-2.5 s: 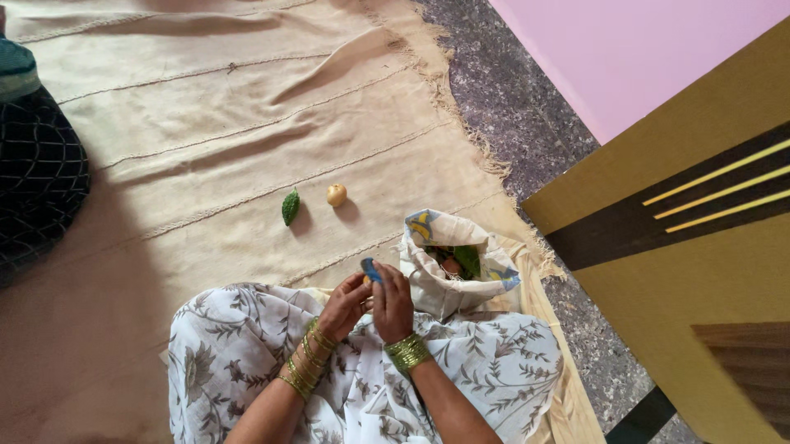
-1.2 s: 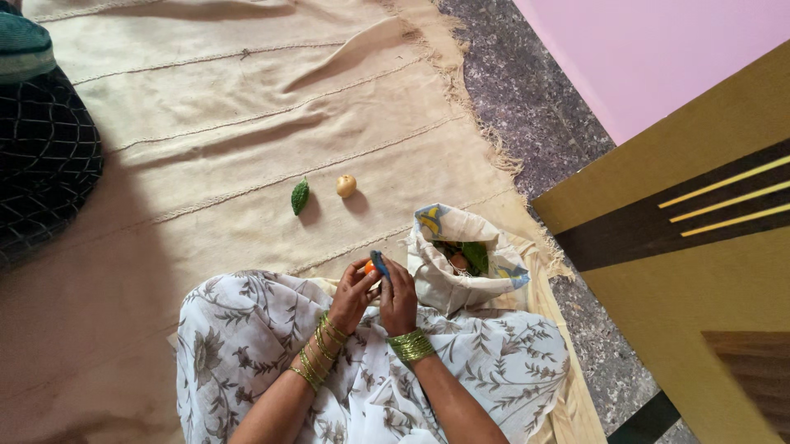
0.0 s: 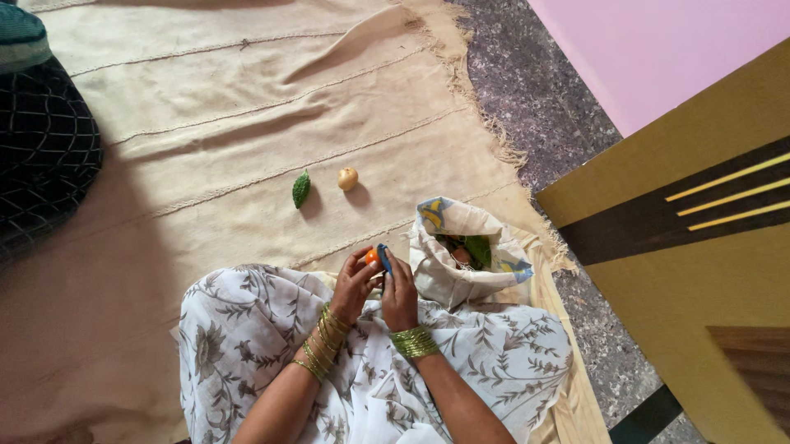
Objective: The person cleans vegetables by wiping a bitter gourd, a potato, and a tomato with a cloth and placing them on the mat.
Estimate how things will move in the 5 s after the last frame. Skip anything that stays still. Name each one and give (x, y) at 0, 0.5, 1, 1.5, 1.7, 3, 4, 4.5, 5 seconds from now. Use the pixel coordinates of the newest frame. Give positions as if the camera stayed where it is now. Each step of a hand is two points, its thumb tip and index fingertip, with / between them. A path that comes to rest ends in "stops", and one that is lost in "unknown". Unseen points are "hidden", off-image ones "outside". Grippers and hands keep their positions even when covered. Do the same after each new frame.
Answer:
left hand: (375, 267)/(374, 250) (372, 265)/(370, 251) (372, 264)/(367, 253) (372, 269)/(370, 255) (374, 271)/(375, 259) (375, 268)/(383, 266) (374, 270)/(372, 261) (368, 266)/(373, 262) (363, 265)/(364, 259)

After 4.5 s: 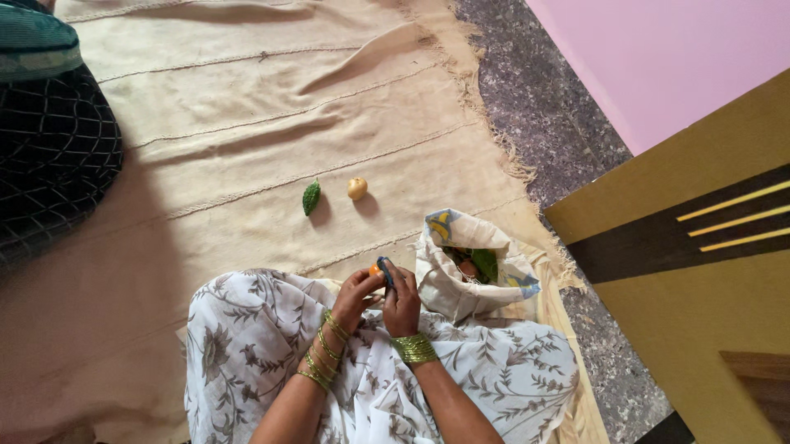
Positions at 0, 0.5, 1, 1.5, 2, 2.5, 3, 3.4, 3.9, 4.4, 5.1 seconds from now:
left hand: (375, 273)/(380, 270) (370, 272)/(371, 266) (367, 268)/(368, 265) (370, 271)/(372, 265) (372, 274)/(377, 267) (376, 277)/(381, 272) (374, 276)/(378, 270) (374, 271)/(378, 262) (385, 283)/(385, 270) (380, 276)/(378, 262) (388, 283)/(388, 269)
right hand: (393, 286)/(387, 261) (388, 289)/(381, 263) (387, 286)/(380, 263) (389, 285)/(384, 263) (389, 287)/(381, 263) (388, 289)/(377, 265) (382, 292)/(373, 269) (389, 284)/(388, 262) stops

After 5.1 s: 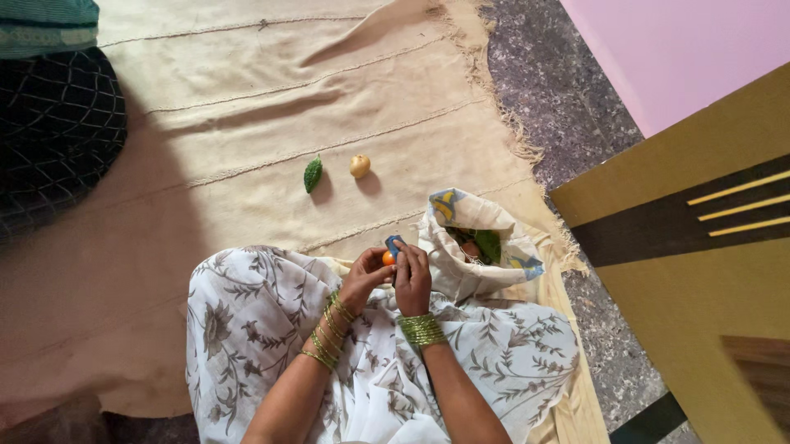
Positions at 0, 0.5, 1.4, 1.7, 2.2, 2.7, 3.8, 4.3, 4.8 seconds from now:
small orange tomato: (389, 258) (377, 251) (390, 254) (382, 252) (377, 255) (373, 257) stops
blue wiping cloth: (394, 248) (386, 254) (397, 267) (401, 260) (385, 268) stops
left hand: (390, 266)/(390, 252) (379, 258)/(376, 247) (387, 261)/(392, 246) (370, 250)/(383, 241) (371, 249)/(385, 253) (366, 246)/(380, 253) (366, 250)/(377, 263) (362, 249)/(376, 258) (365, 253)/(377, 265)
right hand: (400, 256)/(396, 243) (393, 263)/(390, 248) (407, 259)/(403, 243) (409, 256)/(415, 243) (389, 262)/(389, 251) stops

